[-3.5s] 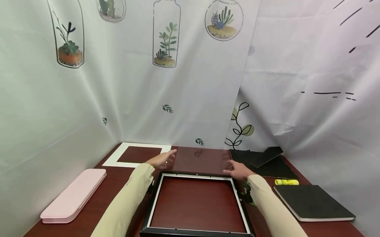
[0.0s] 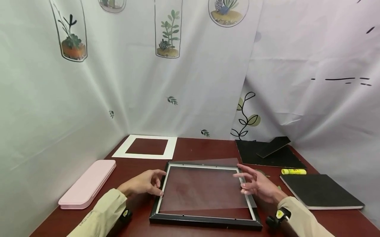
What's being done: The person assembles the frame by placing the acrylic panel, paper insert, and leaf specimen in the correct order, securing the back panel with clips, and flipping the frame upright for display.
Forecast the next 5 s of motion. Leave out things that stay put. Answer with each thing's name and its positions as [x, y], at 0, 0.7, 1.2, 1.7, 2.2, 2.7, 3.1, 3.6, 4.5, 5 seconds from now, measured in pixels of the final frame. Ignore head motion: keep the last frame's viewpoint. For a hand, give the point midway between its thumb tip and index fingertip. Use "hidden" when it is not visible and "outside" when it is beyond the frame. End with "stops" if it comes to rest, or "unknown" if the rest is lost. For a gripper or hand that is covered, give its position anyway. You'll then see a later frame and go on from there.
black picture frame: [204, 193] [204, 193] [204, 193] [204, 193] [204, 193] [204, 193] [204, 193] [202, 193] [206, 184] [208, 178]
clear acrylic panel: [204, 184] [205, 188] [205, 189] [203, 190] [203, 192] [203, 192] [204, 192] [202, 192] [207, 183] [208, 177]
left hand: [161, 186] [162, 188] [162, 188] [162, 189] [161, 189] [164, 192] [167, 193] [164, 193] [169, 184] [172, 178]
right hand: [237, 176] [239, 180] [238, 180] [234, 186] [234, 195] [233, 191] [230, 189] [236, 192] [241, 188] [242, 182]

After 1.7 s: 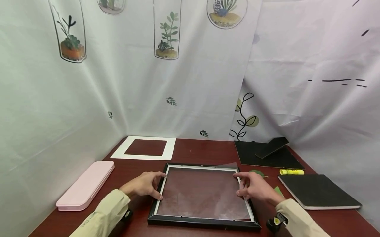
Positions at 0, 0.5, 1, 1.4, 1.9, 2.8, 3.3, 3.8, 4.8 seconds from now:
black picture frame: [202, 193] [202, 193] [202, 193] [202, 193] [201, 194] [205, 185] [207, 179] [203, 174] [205, 169]
clear acrylic panel: [202, 191] [202, 193] [202, 193] [203, 193] [201, 193] [206, 184] [207, 177] [204, 173] [205, 168]
left hand: [161, 190] [160, 191] [163, 193] [166, 194] [163, 194] [168, 185] [171, 179] [168, 174] [170, 169]
right hand: [233, 186] [233, 195] [232, 191] [228, 190] [235, 193] [240, 188] [240, 183] [236, 178] [235, 173]

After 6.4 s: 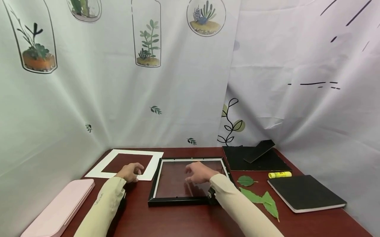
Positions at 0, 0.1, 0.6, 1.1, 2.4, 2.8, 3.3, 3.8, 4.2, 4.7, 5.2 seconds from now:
white paper mat insert: [128, 164] [127, 164] [127, 164] [134, 164] [131, 168] [131, 161] [135, 154] [160, 154] [179, 147] [197, 154] [202, 174]
left hand: [134, 178] [134, 178] [142, 173] [146, 168] [135, 182] [133, 183] [149, 171] [173, 172] [168, 168] [166, 172] [164, 188]
right hand: [181, 180] [181, 181] [181, 183] [180, 184] [182, 186] [182, 185] [177, 174] [184, 160] [207, 157] [227, 162] [231, 177]

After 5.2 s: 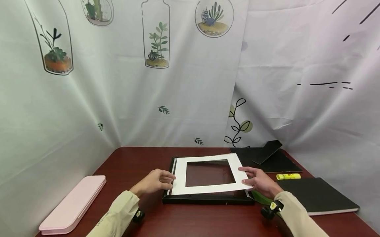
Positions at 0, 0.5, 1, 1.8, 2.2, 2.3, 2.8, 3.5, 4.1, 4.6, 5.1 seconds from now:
black picture frame: [207, 179] [207, 179] [197, 176] [193, 170] stops
clear acrylic panel: [208, 176] [208, 176] [197, 174] [193, 168] stops
white paper mat insert: [209, 173] [205, 176] [196, 173] [193, 168] stops
small oval dark green leaf: [254, 181] [254, 181] [254, 181] [254, 181] [254, 181] [254, 181] [254, 181] [252, 182] [251, 178] [232, 168] [209, 170]
left hand: [171, 186] [168, 190] [158, 185] [159, 181] stops
right hand: [238, 177] [232, 181] [220, 179] [224, 177] [227, 176] [227, 176] [245, 178] [262, 185] [258, 181] [240, 176] [215, 169]

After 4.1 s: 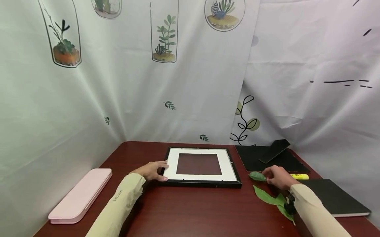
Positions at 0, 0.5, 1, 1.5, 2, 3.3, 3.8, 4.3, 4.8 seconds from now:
small oval dark green leaf: [257, 176] [238, 166] [214, 167] [202, 166] [202, 166] [190, 158] [190, 158] [187, 159] [184, 161]
right hand: [264, 180] [246, 175] [220, 167] [208, 167] [210, 169] [193, 164] [189, 165] [189, 167] [181, 169]

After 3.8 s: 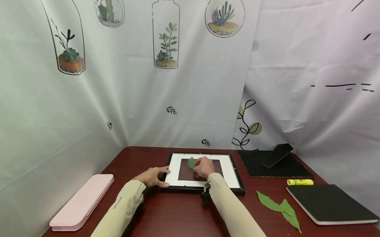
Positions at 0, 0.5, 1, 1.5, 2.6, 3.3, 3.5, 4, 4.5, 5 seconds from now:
pointed light green leaf: [268, 202] [268, 202] [268, 202] [268, 202] [268, 202] [264, 194] [254, 188] [216, 179] [200, 169] [197, 170]
right hand: [191, 170] [191, 172] [183, 174] [187, 177] [289, 220] [278, 206] [266, 200] [224, 188] [203, 175] [197, 183]

